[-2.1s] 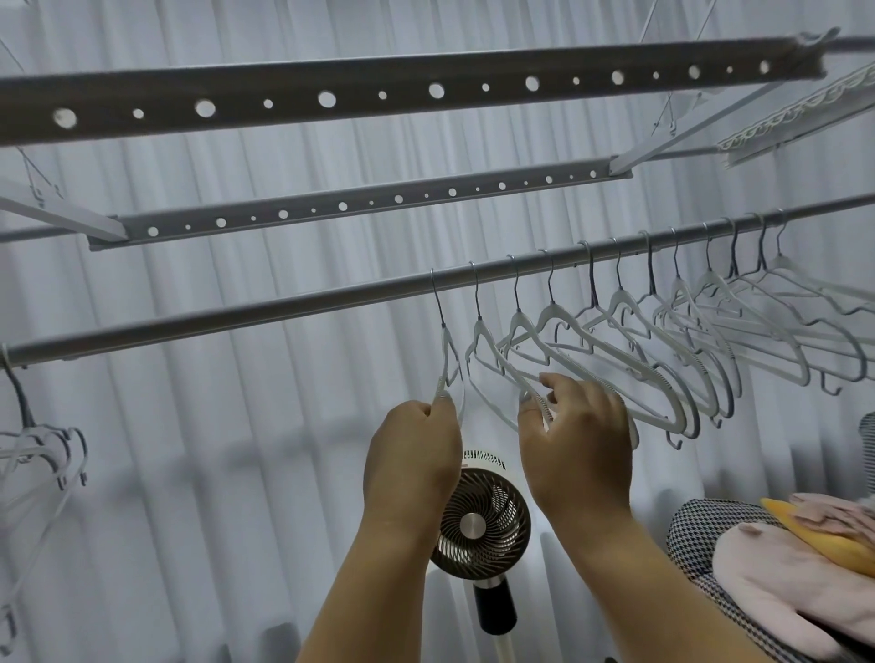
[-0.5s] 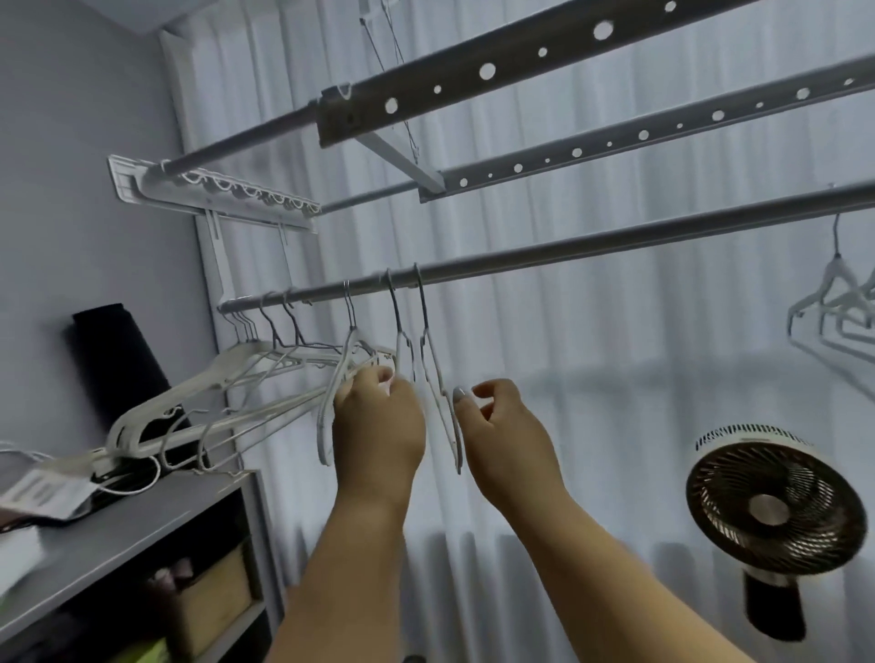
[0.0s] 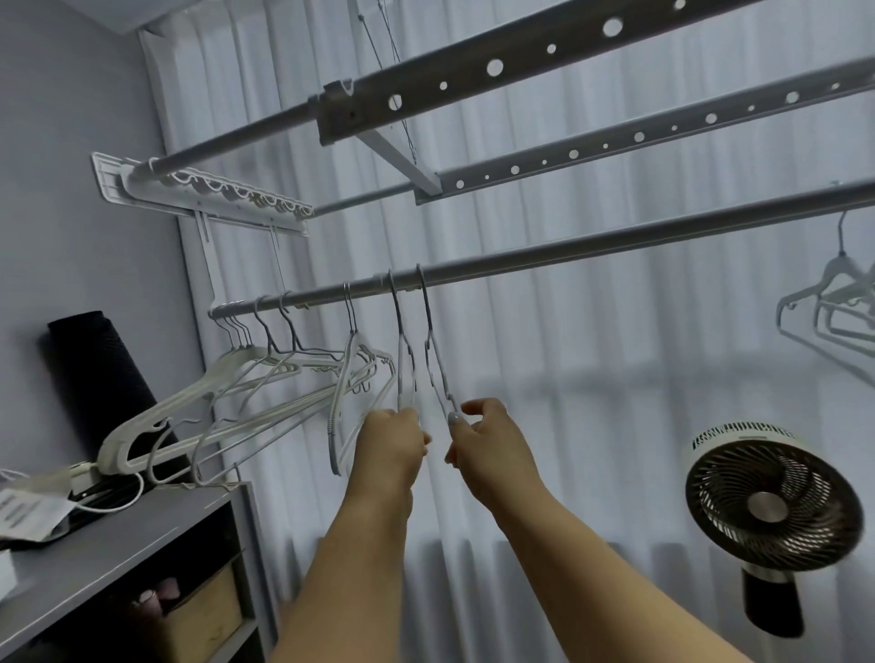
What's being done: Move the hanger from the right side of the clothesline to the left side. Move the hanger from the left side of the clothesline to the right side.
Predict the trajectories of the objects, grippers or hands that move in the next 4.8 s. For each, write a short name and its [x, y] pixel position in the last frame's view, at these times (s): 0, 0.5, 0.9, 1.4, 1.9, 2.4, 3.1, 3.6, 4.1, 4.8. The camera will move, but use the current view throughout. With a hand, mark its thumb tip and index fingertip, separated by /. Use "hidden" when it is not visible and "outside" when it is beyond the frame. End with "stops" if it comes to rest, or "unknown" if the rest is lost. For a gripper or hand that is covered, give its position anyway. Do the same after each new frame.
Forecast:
gray hanger with dark hook: [440, 383] [468, 369] [528, 361] [605, 355] [682, 345] [766, 339] [837, 331] [837, 331] [838, 329] [848, 327]
gray hanger with dark hook: [406, 376] [418, 369] [475, 361] [546, 354] [611, 344] [686, 336] [739, 326] [744, 327] stops
left hand: [403, 417]/[422, 422] [398, 386]/[422, 403] [447, 373]/[475, 399] [524, 366]/[552, 392] [587, 358]/[618, 382] [666, 346]/[703, 375] [737, 338]/[787, 364] [751, 339]/[780, 361] [758, 340]/[772, 360] [782, 337]/[814, 372]
right hand: [454, 408]/[462, 402] [503, 372]/[497, 405] [568, 371]/[560, 401] [661, 366]/[655, 401] [751, 351]/[755, 400] [864, 342]/[841, 378] outside outside outside outside

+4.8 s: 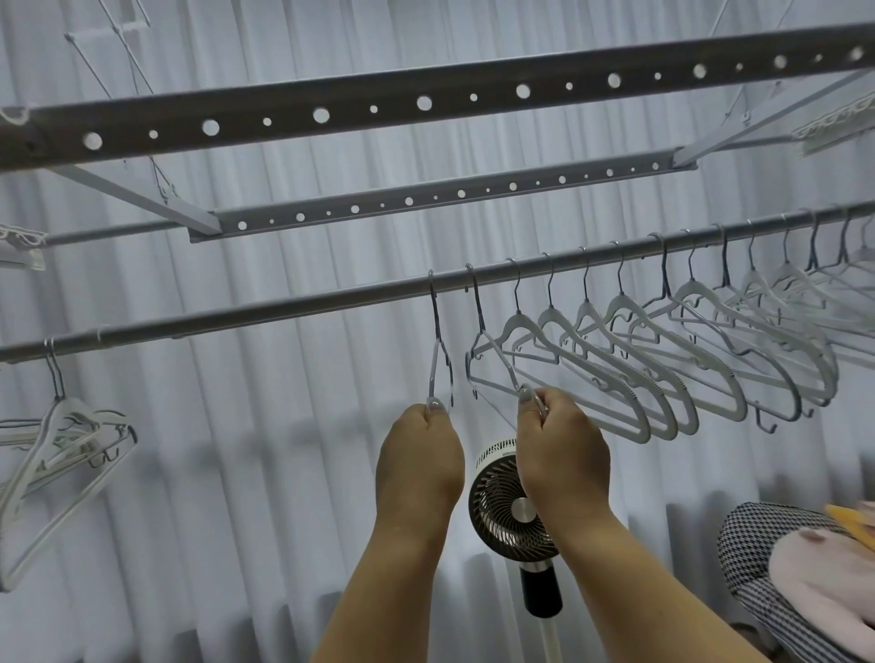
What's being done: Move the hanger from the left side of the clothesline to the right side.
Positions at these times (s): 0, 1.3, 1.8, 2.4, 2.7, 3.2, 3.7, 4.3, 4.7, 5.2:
gray hanger with dark hook: [496, 376] [519, 397] stops
gray hanger with dark hook: [439, 376] [418, 391] stops
white plastic hanger: [64, 472] [64, 472] [64, 472] [66, 485] [100, 454] [114, 441] [170, 432] [250, 426] [303, 413] [358, 402]
white plastic hanger: [55, 472] [55, 472] [55, 472] [56, 481] [48, 474] [50, 441] [108, 428] [171, 429] [220, 419] [290, 405]
left hand: [431, 392]/[453, 419] [18, 481]/[57, 499] outside [14, 480]/[29, 511] outside/[18, 499] outside [16, 464]/[45, 463] [84, 466]/[106, 490] [141, 452]/[154, 481] [221, 433]/[236, 460]
right hand: [530, 389]/[522, 412] [123, 498]/[125, 506] [8, 507]/outside [22, 501]/[23, 526] [79, 461]/[87, 496] [98, 455]/[110, 488] [154, 450]/[164, 479] [243, 448]/[247, 481] [300, 441]/[305, 470] [360, 426]/[364, 455]

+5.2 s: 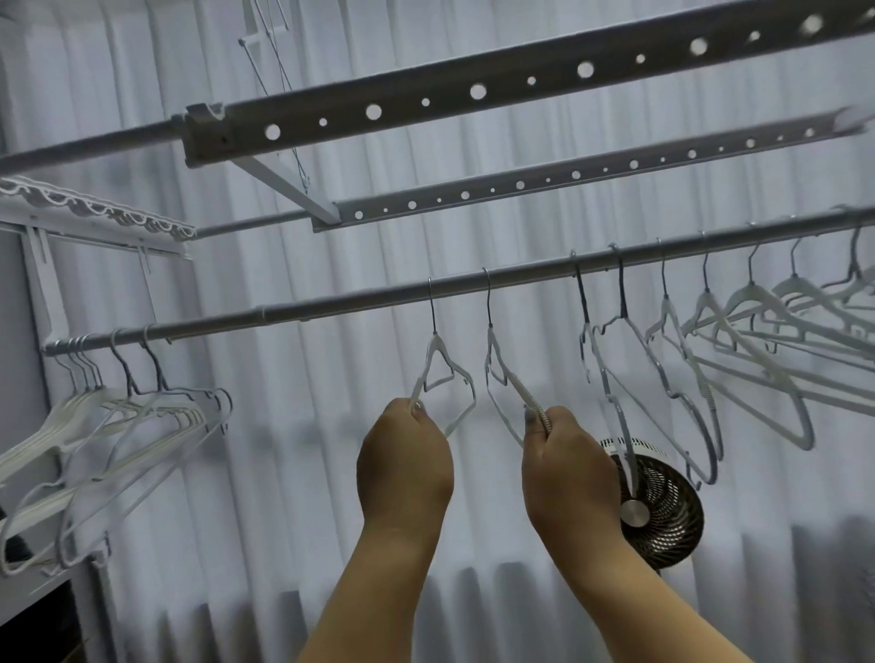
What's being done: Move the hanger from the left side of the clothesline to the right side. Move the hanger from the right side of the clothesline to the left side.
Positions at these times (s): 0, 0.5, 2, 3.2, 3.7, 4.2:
white plastic hanger: [509, 383] [557, 378] [582, 373] [556, 384] stops
white plastic hanger: [443, 383] [485, 375] [517, 367] [517, 392] stops
left hand: [402, 403]/[418, 430] [448, 395]/[467, 422] [497, 384]/[509, 404] [435, 400]/[434, 415] [140, 475]/[162, 488] [77, 495]/[109, 504]
right hand: [535, 404]/[538, 435] [582, 396]/[582, 422] [606, 395]/[609, 424] [521, 444]/[527, 436] [229, 465]/[248, 480] [106, 495]/[102, 507]

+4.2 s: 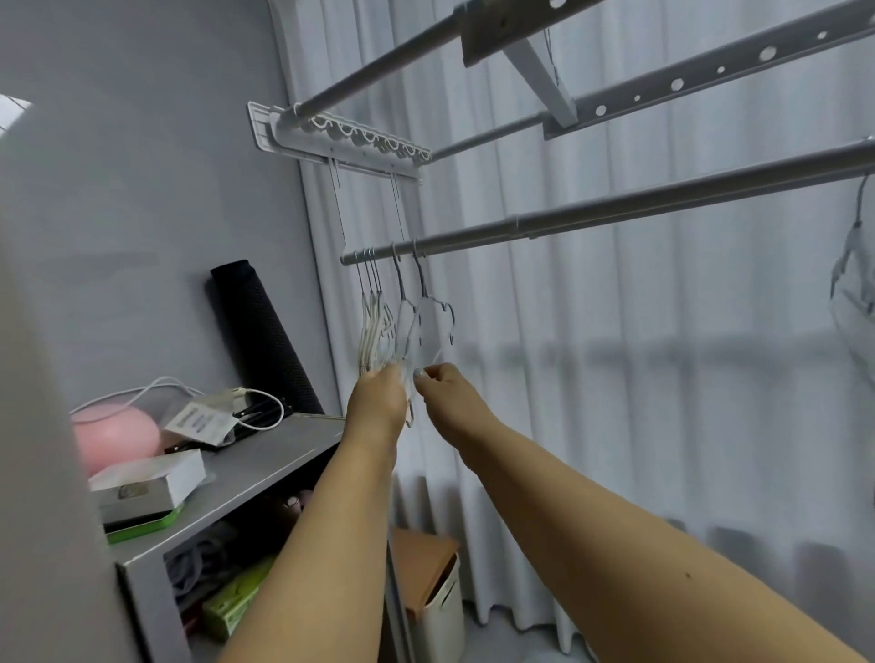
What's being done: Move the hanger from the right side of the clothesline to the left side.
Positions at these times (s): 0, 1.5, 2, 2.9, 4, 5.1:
gray hanger with dark hook: [436, 335] [529, 302] [605, 294] [727, 313] [779, 313] [773, 312]
gray hanger with dark hook: [407, 342] [460, 297] [547, 289] [644, 311] [703, 307] [704, 306]
left hand: [396, 368]/[414, 380] [438, 322]/[462, 344] [526, 308]/[545, 332] [630, 334]/[664, 368] [718, 330]/[745, 356] [735, 331]/[758, 357]
right hand: [415, 371]/[411, 380] [561, 318]/[552, 359] [661, 305]/[642, 348] [826, 337]/[788, 372] outside outside/[874, 384]

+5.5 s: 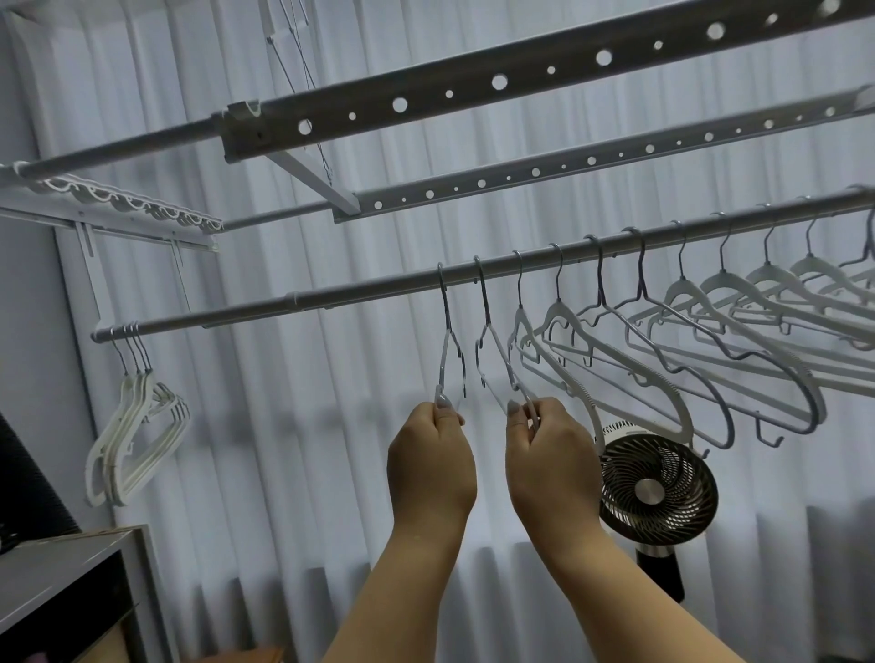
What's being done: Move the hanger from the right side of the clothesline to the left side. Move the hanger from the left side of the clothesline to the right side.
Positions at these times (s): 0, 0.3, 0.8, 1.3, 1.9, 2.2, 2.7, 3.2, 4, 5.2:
gray hanger with dark hook: [451, 366] [458, 371] [461, 388] stops
white plastic hanger: [152, 435] [152, 435] [152, 435] [152, 435] [152, 435] [152, 435] [152, 435] [152, 435] [155, 430] [242, 400]
white plastic hanger: [141, 435] [141, 435] [141, 435] [141, 435] [141, 435] [141, 435] [141, 435] [141, 435] [137, 425] [203, 395]
left hand: [434, 395]/[456, 411] [427, 398]/[456, 427] [389, 416]/[418, 447] [317, 430]/[349, 437] [291, 437]/[320, 446] [242, 456]/[274, 467] [71, 461]/[119, 467] [1, 460]/[46, 475] [85, 466]/[109, 473] [132, 422]/[161, 443]
right hand: [516, 402]/[518, 421] [510, 417]/[540, 400] [451, 425]/[469, 420] [370, 434]/[367, 460] [370, 422]/[362, 448] [340, 439]/[333, 469] [187, 463]/[180, 486] [78, 467]/[111, 454] [124, 468]/[107, 486] [237, 412]/[236, 423]

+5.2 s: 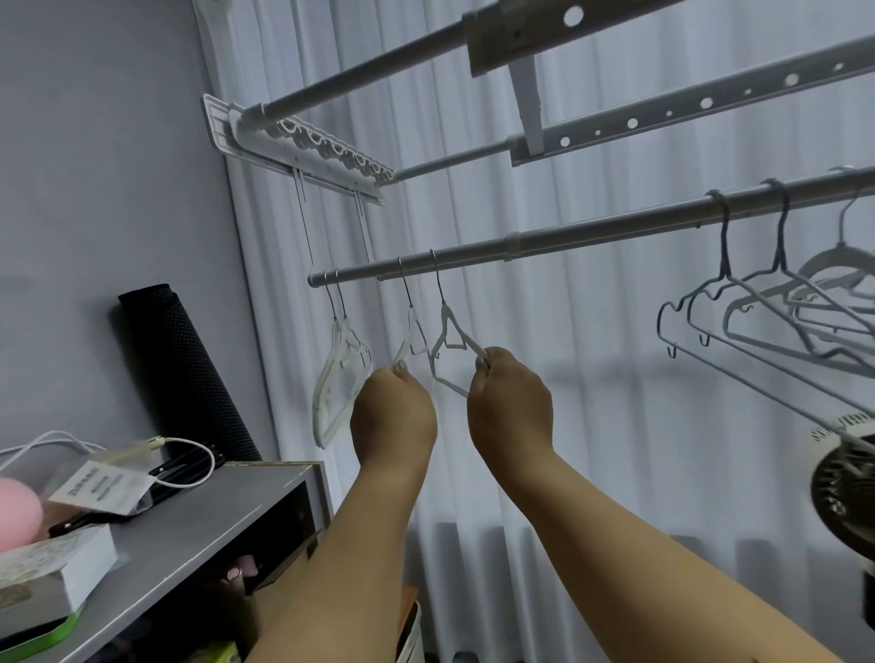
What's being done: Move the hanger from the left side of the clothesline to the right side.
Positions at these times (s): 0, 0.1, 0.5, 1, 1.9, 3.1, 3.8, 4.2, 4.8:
white plastic hanger: [455, 349] [462, 348] [487, 337] [539, 330] [571, 339] [667, 334] [675, 333] [679, 330] [685, 332]
white plastic hanger: [413, 342] [420, 341] [444, 332] [488, 315] [519, 328] [600, 329] [611, 327] stops
left hand: [392, 359]/[407, 384] [396, 359]/[413, 382] [421, 345]/[436, 366] [473, 332]/[485, 356] [503, 341]/[514, 364] [598, 343]/[608, 370] [612, 341]/[621, 369] [619, 342]/[628, 370] [625, 343]/[630, 373]
right hand: [492, 357]/[483, 370] [498, 355]/[488, 369] [530, 345]/[515, 360] [595, 344]/[574, 354] [630, 352]/[609, 361] [765, 351]/[734, 354] [780, 352]/[751, 359] [779, 350]/[756, 351] [771, 352]/[755, 344]

